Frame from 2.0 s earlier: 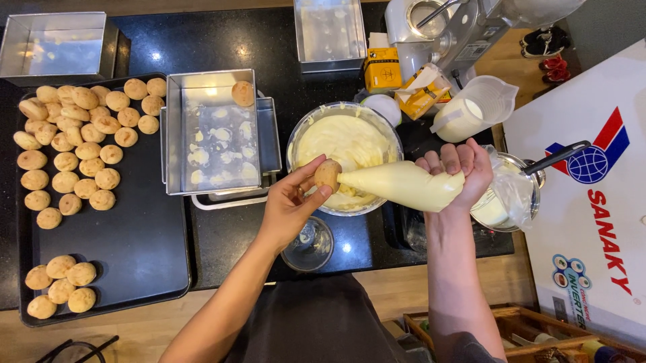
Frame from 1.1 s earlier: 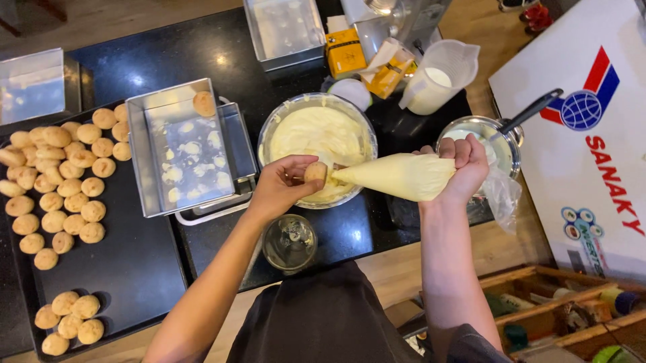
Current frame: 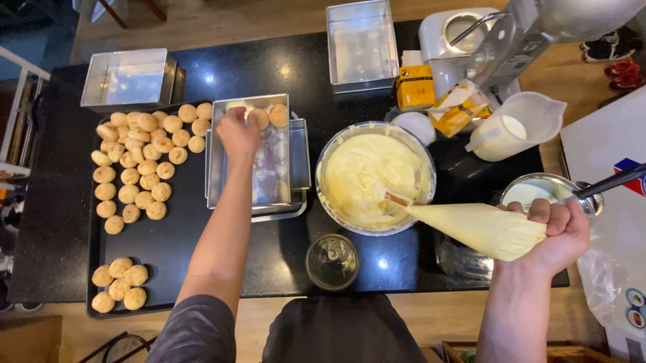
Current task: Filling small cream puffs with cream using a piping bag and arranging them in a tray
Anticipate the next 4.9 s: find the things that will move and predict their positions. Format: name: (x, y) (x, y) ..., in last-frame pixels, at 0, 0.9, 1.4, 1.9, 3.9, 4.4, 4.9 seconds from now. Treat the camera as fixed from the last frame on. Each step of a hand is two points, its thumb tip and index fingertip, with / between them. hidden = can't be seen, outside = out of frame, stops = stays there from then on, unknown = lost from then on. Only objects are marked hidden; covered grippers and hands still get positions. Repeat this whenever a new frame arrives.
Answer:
cream-filled piping bag: (490, 230) (369, 136) (384, 128) (412, 173) hidden hidden (475, 199)
small golden cream puff: (136, 274) (136, 274) (136, 274) (136, 274) (136, 274) (136, 274) (176, 215)
small golden cream puff: (120, 267) (120, 267) (120, 267) (120, 267) (173, 230) (190, 220) (190, 220)
small golden cream puff: (119, 288) (119, 288) (119, 288) (119, 288) (185, 248) (195, 242) (195, 242)
small golden cream puff: (103, 302) (103, 302) (103, 302) (103, 302) (189, 267) (214, 261) (214, 261)
left hand: (255, 116)/(244, 111) (392, 147)/(403, 112) (398, 123)/(416, 131) (397, 200)/(392, 151) (164, 233)/(137, 227) (168, 254)/(149, 248) (204, 216)/(191, 204)
right hand: (571, 206)/(554, 237) (368, 163)/(373, 157) (392, 159)/(384, 148) (456, 137)/(425, 153) unknown

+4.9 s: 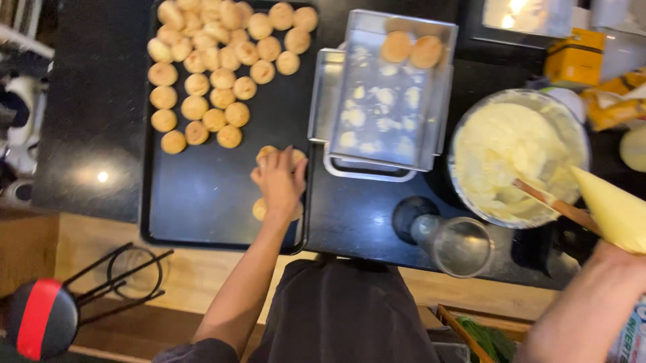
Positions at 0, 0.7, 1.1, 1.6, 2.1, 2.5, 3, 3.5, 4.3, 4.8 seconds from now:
cream-filled piping bag: (618, 212) (618, 200) (628, 202) outside (643, 206) outside (637, 199) (630, 200) outside outside
small golden cream puff: (297, 160) outside outside outside outside outside outside (621, 198) (597, 216) (581, 245)
left hand: (305, 162)/(291, 145) (440, 157)/(432, 139) (534, 154)/(535, 135) (568, 190)/(564, 156) (580, 203)/(564, 161) (576, 196)/(561, 157) (572, 193)/(559, 158) (566, 193)/(551, 158) (568, 215)/(564, 186) (548, 256)/(565, 229)

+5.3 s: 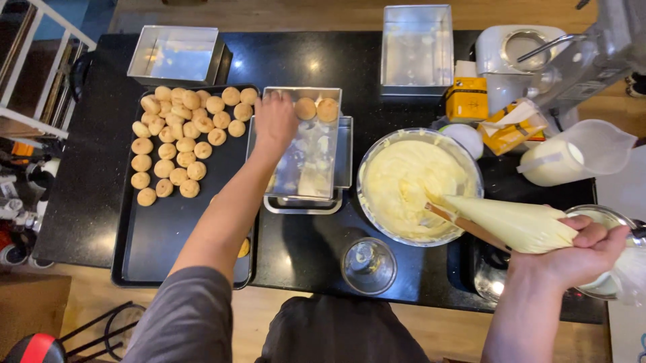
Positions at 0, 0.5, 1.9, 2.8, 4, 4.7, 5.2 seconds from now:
cream-filled piping bag: (520, 226) (534, 228) (469, 218) (474, 223) (495, 236) (502, 237) (528, 247)
small golden cream puff: (241, 224) (241, 224) (379, 196) (385, 204) (412, 208) (422, 207) (423, 209)
left hand: (292, 114)/(284, 102) (237, 163)/(234, 153) (361, 198)/(368, 182) (385, 220)/(380, 189) (416, 219)/(417, 198) (432, 223)/(429, 201) (437, 225)/(437, 202)
right hand: (626, 237)/(587, 248) (592, 241)/(578, 248) (570, 206)/(530, 237) (577, 205)/(536, 235) (589, 224)/(553, 251) (595, 233)/(563, 253) (638, 254)/(596, 272)

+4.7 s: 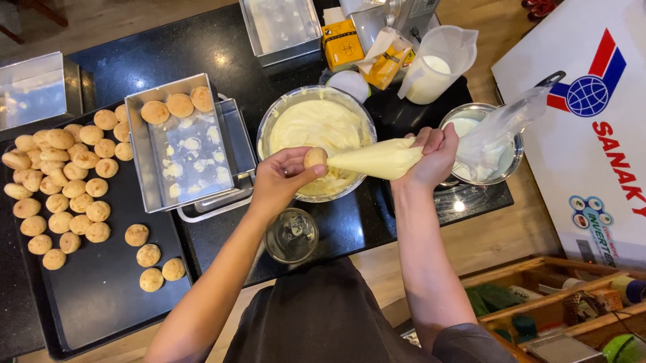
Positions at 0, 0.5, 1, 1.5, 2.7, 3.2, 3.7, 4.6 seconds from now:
cream-filled piping bag: (387, 159) (408, 159) (419, 169) (391, 174) (373, 190) (375, 183) (401, 168) (370, 148)
small golden cream puff: (316, 159) (321, 161) (337, 199) (308, 155) (207, 136) (209, 119) stops
small golden cream puff: (136, 235) (136, 235) (136, 235) (136, 235) (136, 235) (136, 235) (136, 235) (238, 170)
left hand: (320, 170)/(315, 151) (329, 171)/(325, 149) (331, 210)/(343, 193) (312, 156)/(307, 146) (210, 134)/(206, 126) (204, 118)/(191, 110) (115, 224)/(106, 230) (217, 176)/(227, 165)
right hand: (453, 126)/(435, 154) (486, 131)/(462, 159) (500, 144)/(475, 173) (464, 138)/(442, 170) (436, 166)/(412, 194) (441, 156)/(419, 186) (453, 147)/(446, 168) (439, 114)/(409, 138)

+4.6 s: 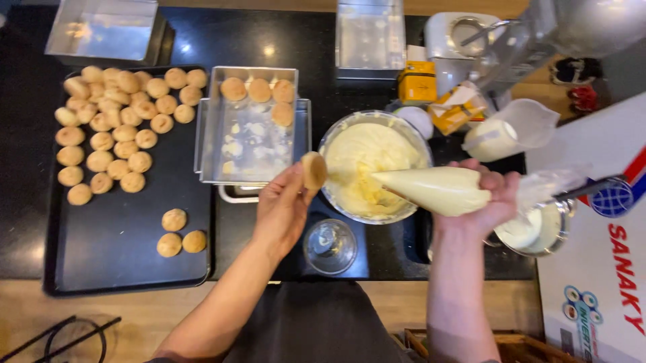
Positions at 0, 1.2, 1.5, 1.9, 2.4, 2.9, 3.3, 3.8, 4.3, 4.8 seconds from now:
cream-filled piping bag: (442, 190) (449, 204) (449, 202) (444, 202) (441, 203) (441, 205) (436, 208) (450, 215) (473, 228) (463, 223)
small golden cream puff: (314, 170) (376, 181) (377, 181) (374, 181) (374, 181) (372, 182) (370, 183) (374, 186) (383, 216) (270, 128)
left hand: (295, 170)/(306, 163) (377, 201)/(376, 166) (379, 200)/(377, 166) (376, 198)/(375, 166) (377, 199)/(374, 166) (374, 199)/(370, 167) (372, 200)/(369, 173) (377, 200)/(377, 177) (382, 230)/(393, 207) (271, 131)/(270, 121)
right hand: (521, 181)/(490, 195) (545, 182)/(506, 212) (539, 184)/(504, 211) (533, 181)/(499, 210) (526, 181)/(495, 209) (526, 184)/(495, 211) (516, 186)/(488, 212) (531, 202)/(503, 224) (563, 225)/(528, 245) (551, 216)/(520, 236)

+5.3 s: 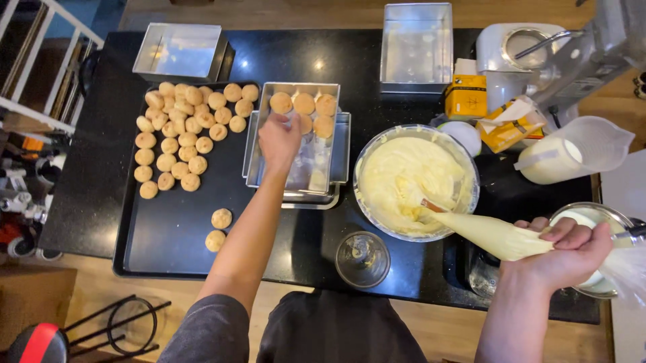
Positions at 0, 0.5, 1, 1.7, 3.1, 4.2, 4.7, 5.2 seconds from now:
cream-filled piping bag: (500, 237) (508, 225) (512, 205) (470, 220) (474, 224) (472, 227) (479, 234) (513, 254)
small golden cream puff: (221, 218) (221, 218) (221, 217) (389, 199) (403, 203) (404, 203) (410, 210) (416, 230)
left hand: (298, 116)/(284, 119) (210, 211)/(201, 209) (222, 216)/(219, 213) (368, 195)/(383, 183) (402, 218)/(403, 188) (404, 217)/(404, 189) (411, 217)/(414, 202) (420, 243)/(429, 212)
right hand: (606, 232)/(568, 249) (568, 223)/(556, 236) (582, 203)/(566, 221) (588, 207)/(542, 233) (586, 201)/(547, 232) (573, 204)/(541, 236) (581, 224)/(547, 245) (634, 266)/(584, 282)

